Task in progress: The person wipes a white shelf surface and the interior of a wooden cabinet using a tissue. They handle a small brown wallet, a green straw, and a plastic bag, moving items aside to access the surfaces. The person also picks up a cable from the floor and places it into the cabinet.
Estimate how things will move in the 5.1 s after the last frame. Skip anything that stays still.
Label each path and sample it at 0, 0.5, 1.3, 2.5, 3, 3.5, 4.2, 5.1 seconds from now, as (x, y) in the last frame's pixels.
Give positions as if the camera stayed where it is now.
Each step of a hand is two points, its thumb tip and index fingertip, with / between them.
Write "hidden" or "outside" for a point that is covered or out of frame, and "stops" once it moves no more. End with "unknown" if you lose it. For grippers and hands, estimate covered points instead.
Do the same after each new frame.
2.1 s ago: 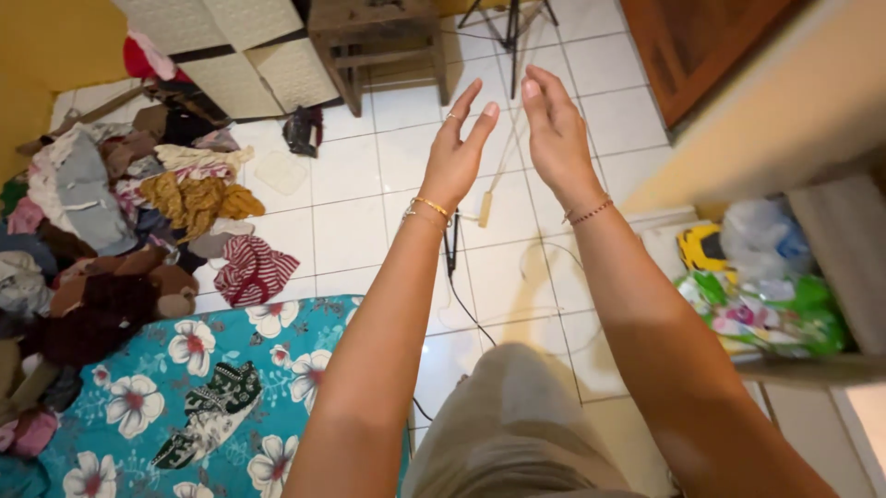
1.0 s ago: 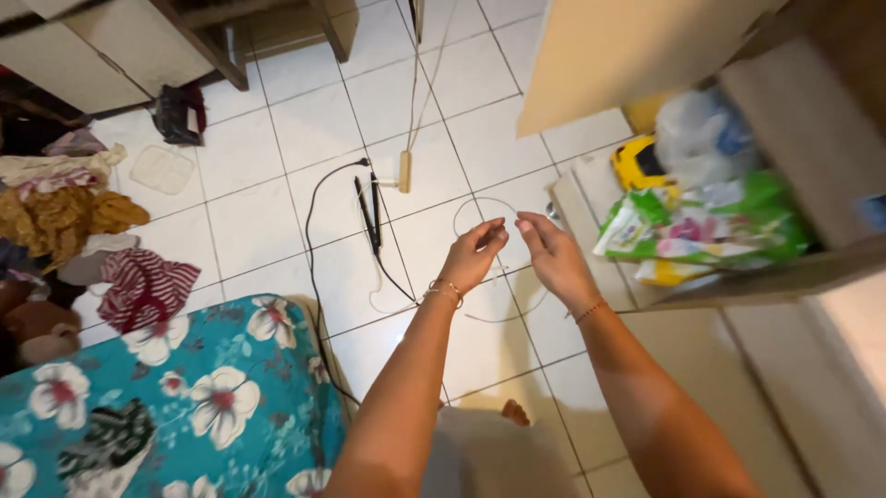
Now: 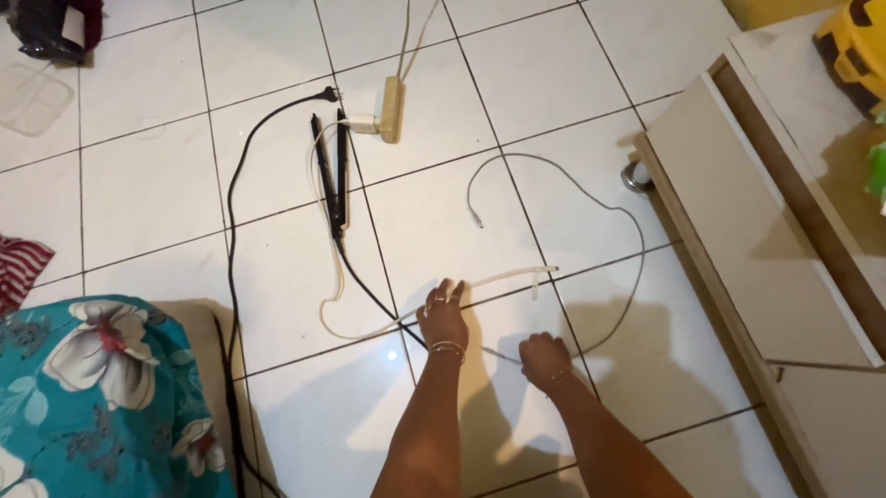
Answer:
grey charging cable: (623, 210) (617, 249) (609, 243) hidden hidden hidden hidden outside
green and white plastic pack: (876, 169) (876, 169) (876, 169) (876, 169) (876, 169) (876, 169) (876, 169) outside
left hand: (454, 314)/(463, 285) (479, 305)/(478, 303) (486, 259)/(484, 281) unknown
right hand: (529, 368)/(528, 356) (549, 293)/(540, 293) (819, 199)/(806, 183) outside unknown

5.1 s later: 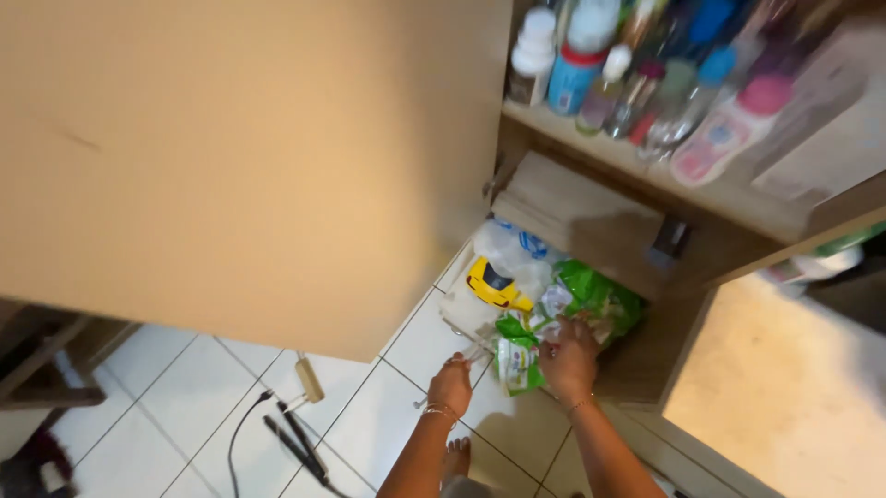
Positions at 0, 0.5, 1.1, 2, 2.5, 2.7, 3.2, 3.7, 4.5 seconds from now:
grey charging cable: (471, 360) (406, 368) (434, 397) (406, 371) stops
green and white plastic pack: (561, 325) (550, 331) (556, 327) (582, 308) (599, 302) (600, 302) (583, 299) (574, 327) (574, 327)
yellow plastic pack: (523, 304) (523, 304) (523, 304) (523, 304) (523, 304) (558, 321) (546, 312) (528, 316) (522, 331)
white plastic bag: (511, 250) (511, 250) (511, 250) (511, 250) (511, 250) (511, 250) (511, 250) (500, 244) (501, 277)
left hand: (464, 369)/(469, 366) (402, 387)/(398, 378) (425, 365)/(417, 353) (565, 325)/(577, 300) (573, 300)/(582, 279) (555, 323)/(567, 296) (539, 366)/(550, 321) (507, 335)/(514, 312) (483, 279)/(490, 267)
right hand: (545, 341)/(557, 313) (521, 332)/(545, 303) (572, 337)/(565, 318) (608, 300)/(606, 283) (587, 312)/(590, 300) (594, 314)/(601, 300) (558, 322)/(570, 308) (515, 288)/(515, 272) (499, 322)/(503, 288)

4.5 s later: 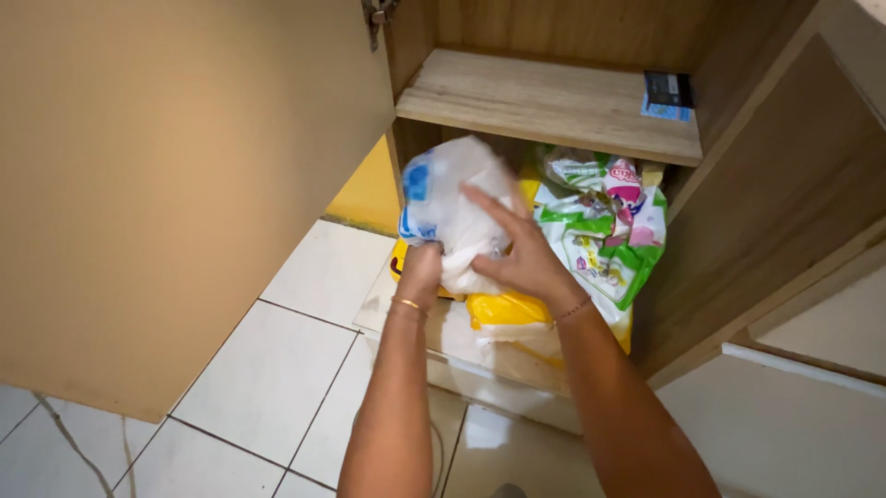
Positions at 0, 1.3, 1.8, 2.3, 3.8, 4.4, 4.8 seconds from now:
white plastic bag: (460, 210) (483, 174) (468, 170) (465, 225) (465, 225) hidden hidden
yellow toy car: (404, 260) (459, 249) (452, 247) (422, 285) stops
left hand: (438, 239)/(442, 223) (420, 208)/(427, 202) (419, 208)/(426, 200) (422, 196)/(433, 188) outside/(866, 177) outside/(850, 163) outside
right hand: (478, 257)/(464, 192) (490, 181)/(510, 182) (485, 194)/(491, 184) (455, 207)/(478, 185) outside outside outside

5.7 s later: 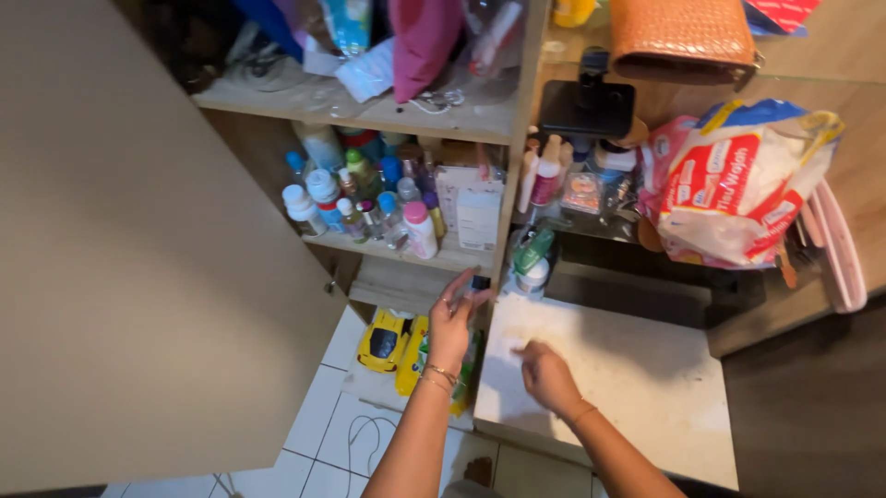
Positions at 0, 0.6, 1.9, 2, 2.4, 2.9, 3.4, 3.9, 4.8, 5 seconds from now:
crumpled white tissue: (516, 349) (446, 138) hidden hidden (312, 199) (327, 372) (561, 361) (597, 387) stops
small clear packet with white label: (367, 72) (367, 72) (393, 142) (392, 141) (364, 164) (397, 292) (538, 352) (551, 355) (574, 364) (570, 362)
left hand: (472, 294)/(473, 271) (382, 222)/(381, 205) (396, 164)/(384, 151) (394, 163)/(384, 152) (357, 178)/(354, 172) (376, 305)/(371, 294) (518, 358)/(516, 350) (549, 379)/(549, 352) (557, 356)/(556, 345) (571, 390)/(574, 341)
right hand: (531, 370)/(518, 359) (476, 145)/(468, 123) (417, 174)/(429, 156) (424, 165)/(441, 160) (418, 165)/(428, 155) (515, 319)/(520, 325) (588, 349)/(590, 350) (566, 369)/(568, 355) (602, 363)/(591, 363) (607, 355)/(597, 358)

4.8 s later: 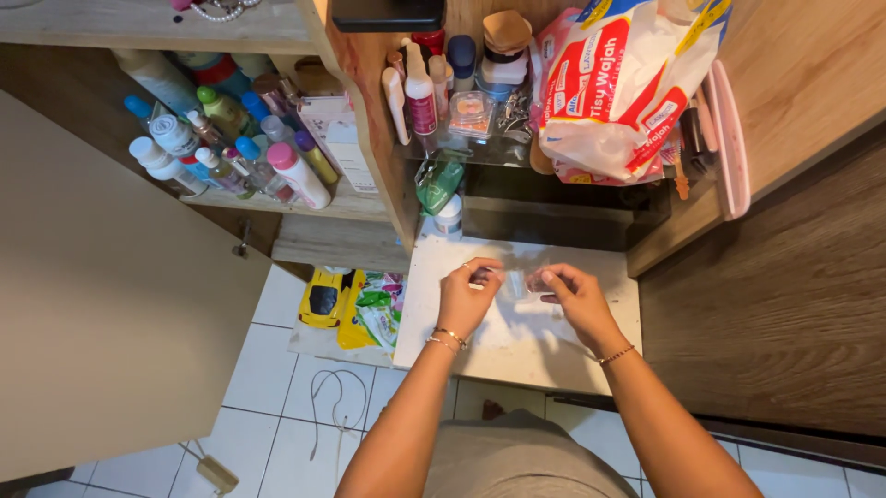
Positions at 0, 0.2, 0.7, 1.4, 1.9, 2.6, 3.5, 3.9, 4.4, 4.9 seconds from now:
small clear packet with white label: (518, 284) (514, 282) (498, 276) (495, 274) (507, 281) (508, 283) (459, 280) (446, 267) (370, 291) (45, 143)
left hand: (500, 278)/(498, 266) (519, 310)/(515, 259) (492, 296)/(492, 257) (487, 296)/(491, 255) (499, 301)/(505, 264) (500, 280)/(496, 277) (454, 275)/(452, 274) (441, 264)/(438, 260) (375, 282)/(376, 270) (59, 195)/(34, 164)
right hand: (547, 275)/(536, 277) (551, 265)/(542, 270) (531, 270)/(529, 262) (533, 272)/(516, 275) (524, 279)/(523, 278) (538, 275)/(538, 274) (559, 254)/(564, 252) (526, 239)/(522, 230) (412, 275)/(408, 271) (168, 162)/(184, 165)

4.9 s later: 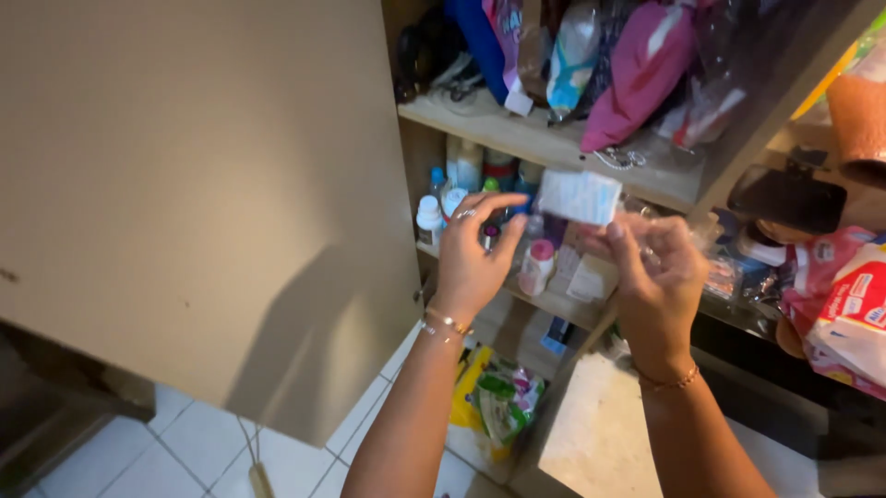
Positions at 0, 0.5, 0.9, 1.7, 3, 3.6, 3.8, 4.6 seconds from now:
small clear packet with white label: (579, 198) (550, 101) (562, 126) (561, 91) (588, 106) stops
left hand: (525, 220)/(519, 199) (547, 144)/(554, 116) (552, 151)/(563, 124) (556, 155)/(553, 155) (545, 179)/(549, 158) (557, 217)/(558, 212) (548, 249)/(550, 235) (553, 326)/(549, 323)
right hand: (617, 228)/(621, 233) (571, 150)/(586, 157) (574, 162)/(577, 149) (598, 173)/(584, 157) (730, 190)/(732, 165) (662, 220)/(656, 209) (637, 244)/(630, 242) (667, 350)/(641, 328)

